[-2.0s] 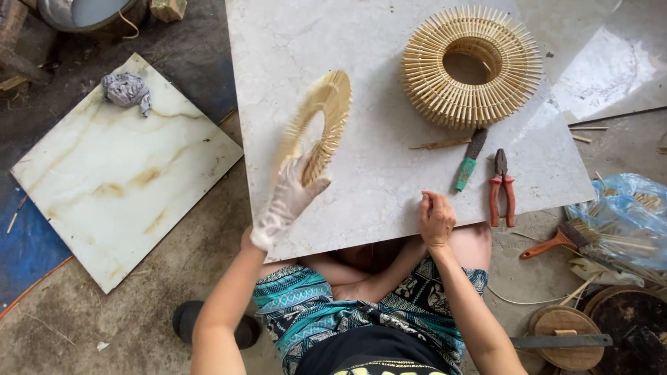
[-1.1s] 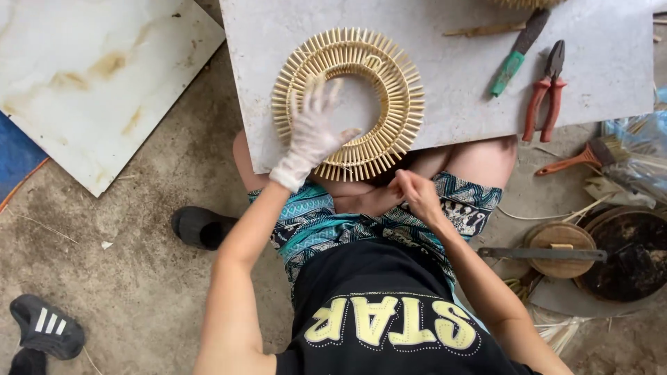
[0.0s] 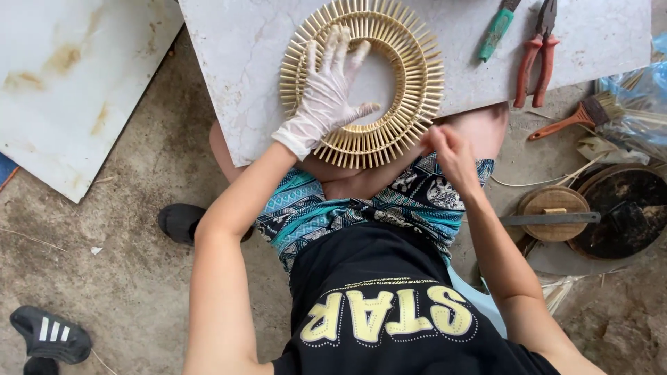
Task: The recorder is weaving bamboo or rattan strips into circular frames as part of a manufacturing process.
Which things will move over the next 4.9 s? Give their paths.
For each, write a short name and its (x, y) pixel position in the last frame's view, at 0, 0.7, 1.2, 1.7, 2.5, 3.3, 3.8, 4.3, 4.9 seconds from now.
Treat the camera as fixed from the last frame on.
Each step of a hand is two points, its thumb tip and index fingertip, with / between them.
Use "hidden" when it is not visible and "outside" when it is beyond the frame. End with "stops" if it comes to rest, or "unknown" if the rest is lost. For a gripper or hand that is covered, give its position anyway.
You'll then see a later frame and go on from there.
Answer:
flat spoked bamboo ring frame: (362, 83) (361, 83) (336, 84) (340, 84) (346, 82) (339, 83) (334, 81) (325, 80) (305, 58)
left hand: (379, 108)/(363, 38) (389, 115)/(396, 45) (376, 114)/(366, 41) (381, 106)/(365, 39) (322, 118)/(296, 84) (303, 108)/(292, 76) (377, 113)/(367, 49) (371, 118)/(361, 63) (333, 121)/(322, 89)
right hand: (437, 126)/(426, 132) (401, 151)/(398, 161) (401, 144)/(396, 162) (413, 127)/(401, 146) (339, 49)/(366, 35) (378, 64)/(383, 59) (402, 136)/(395, 155) (411, 122)/(408, 127) (530, 57)/(556, 42)

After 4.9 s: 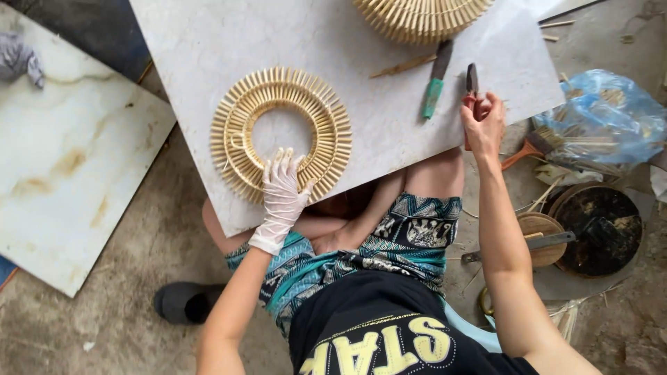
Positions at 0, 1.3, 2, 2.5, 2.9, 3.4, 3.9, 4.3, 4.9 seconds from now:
flat spoked bamboo ring frame: (281, 134) (279, 134) (285, 141) (283, 138) (284, 145) (290, 146) (295, 142) (296, 142) (293, 148)
red-handled pliers: (472, 100) (373, 206) (359, 217) (363, 225) (360, 207) (360, 225) (366, 223) (394, 192) (475, 107)
left hand: (312, 181)/(298, 156) (301, 167)/(298, 139) (306, 176)/(300, 145) (313, 169)/(310, 149) (304, 176)/(304, 150) (307, 180)/(311, 153) (313, 171)/(312, 161) (314, 177)/(310, 162) (340, 162)/(312, 122)
right hand: (466, 108)/(483, 95) (380, 218)/(379, 197) (364, 220)/(364, 207) (367, 238)/(372, 234) (369, 213)/(371, 195) (365, 227)/(360, 229) (372, 234)/(367, 233) (397, 202)/(400, 191) (474, 123)/(484, 103)

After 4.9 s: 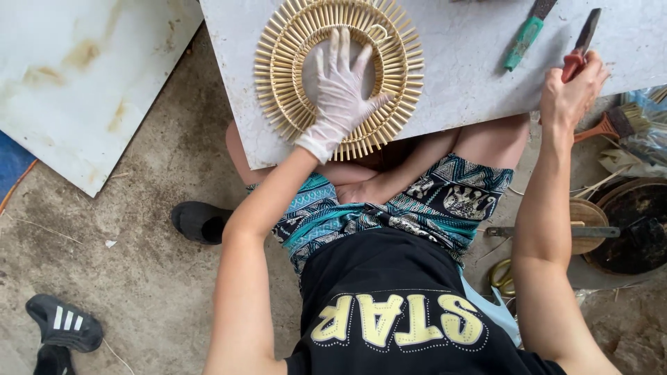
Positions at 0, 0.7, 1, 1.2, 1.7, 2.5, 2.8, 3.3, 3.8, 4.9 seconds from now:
flat spoked bamboo ring frame: (339, 73) (332, 68) (337, 69) (343, 72) (326, 67) (337, 76) (339, 73) (338, 69) (342, 78) (372, 89)
red-handled pliers: (576, 59) (426, 152) (418, 161) (410, 181) (417, 171) (402, 183) (481, 142) (579, 49) (575, 62) (575, 62)
left hand: (391, 100)/(367, 43) (353, 111)/(356, 95) (352, 114)/(357, 100) (351, 117)/(359, 103) (353, 111)/(350, 94) (342, 123)/(348, 85) (357, 110)/(343, 61) (375, 90)/(342, 23) (377, 95)/(352, 25) (124, 177)/(100, 121)
right hand: (559, 80)/(582, 56) (423, 165)/(426, 139) (413, 173)/(416, 149) (403, 186)/(395, 182) (409, 183)/(413, 165) (399, 184)/(387, 185) (470, 153)/(470, 151) (560, 68)/(578, 53) (369, 156)/(360, 166) (422, 148)/(398, 161)

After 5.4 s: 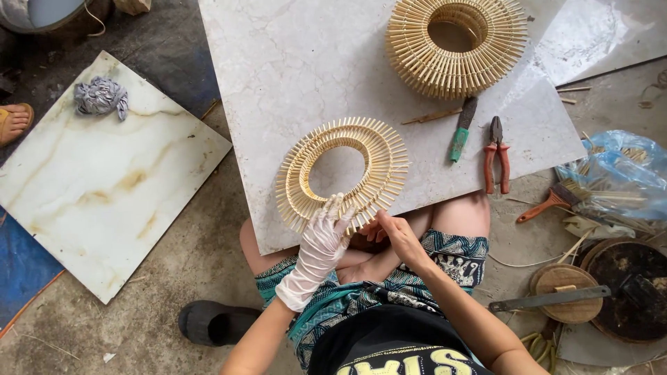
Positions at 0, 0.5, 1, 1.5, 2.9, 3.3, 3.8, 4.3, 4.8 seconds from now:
flat spoked bamboo ring frame: (342, 175) (312, 169) (339, 192) (344, 197) (339, 203) (345, 206) stops
left hand: (345, 232)/(349, 202) (256, 212)/(271, 204) (323, 263)/(337, 262) (331, 177)/(303, 147) (341, 182)/(336, 148) (337, 193)/(316, 160) (339, 189)/(326, 150) (341, 188)/(329, 149) (349, 188)/(344, 151)
right hand: (383, 213)/(365, 233) (394, 202)/(375, 218) (385, 155)/(383, 156) (313, 143)/(310, 139) (347, 146)/(346, 141) (354, 145)/(352, 137) (335, 149)/(335, 147) (344, 147)/(342, 142) (359, 151)/(358, 145)

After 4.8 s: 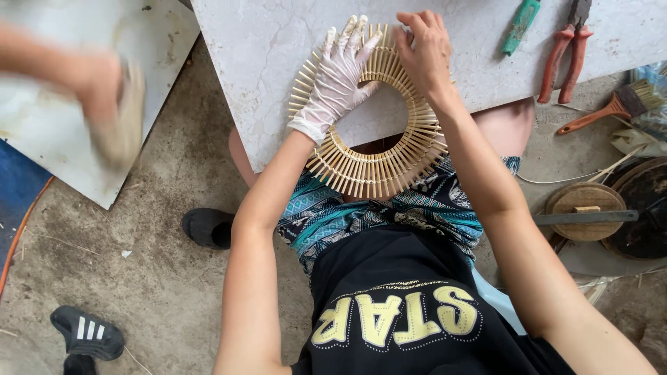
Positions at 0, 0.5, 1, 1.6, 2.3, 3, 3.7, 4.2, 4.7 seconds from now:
left hand: (378, 86)/(376, 30) (383, 83)/(381, 32) (374, 84)/(357, 27) (376, 85)/(372, 28) (370, 87)/(350, 31) (370, 83)/(357, 33) (369, 80)/(360, 27) (370, 77)/(347, 31) (372, 82)/(360, 26)
right hand: (398, 30)/(399, 19) (406, 28)/(405, 21) (368, 27)/(366, 20) (390, 25)/(390, 24) (367, 26)/(366, 17) (364, 24)/(359, 21) (379, 26)/(373, 17) (358, 20)/(361, 17) (380, 21)/(385, 7)

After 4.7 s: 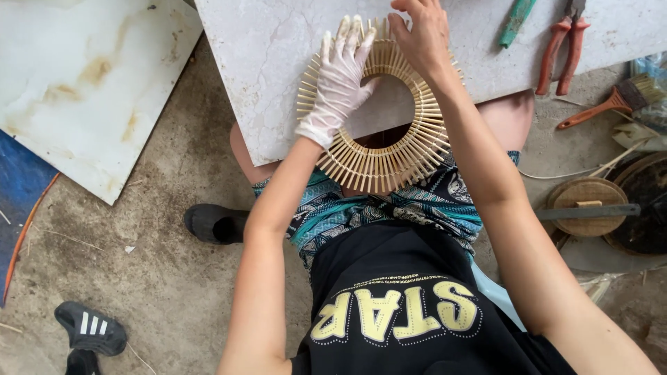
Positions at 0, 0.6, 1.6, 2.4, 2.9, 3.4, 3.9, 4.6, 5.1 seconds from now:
flat spoked bamboo ring frame: (380, 108) (382, 114) (390, 117) (389, 114) (392, 115) (394, 111) (399, 113) stops
left hand: (379, 82)/(367, 26) (384, 84)/(383, 29) (379, 91)/(352, 36) (388, 84)/(381, 33) (386, 87)/(380, 32) (381, 91)/(356, 43) (393, 85)/(385, 31) (402, 89)/(409, 34) (396, 88)/(399, 35)
right hand: (387, 22)/(391, 8) (406, 28)/(408, 17) (380, 28)/(376, 21) (397, 29)/(399, 21) (393, 28)/(395, 24) (422, 18)/(421, 8) (403, 28)/(399, 19) (424, 34)/(420, 25) (423, 32)/(422, 22)

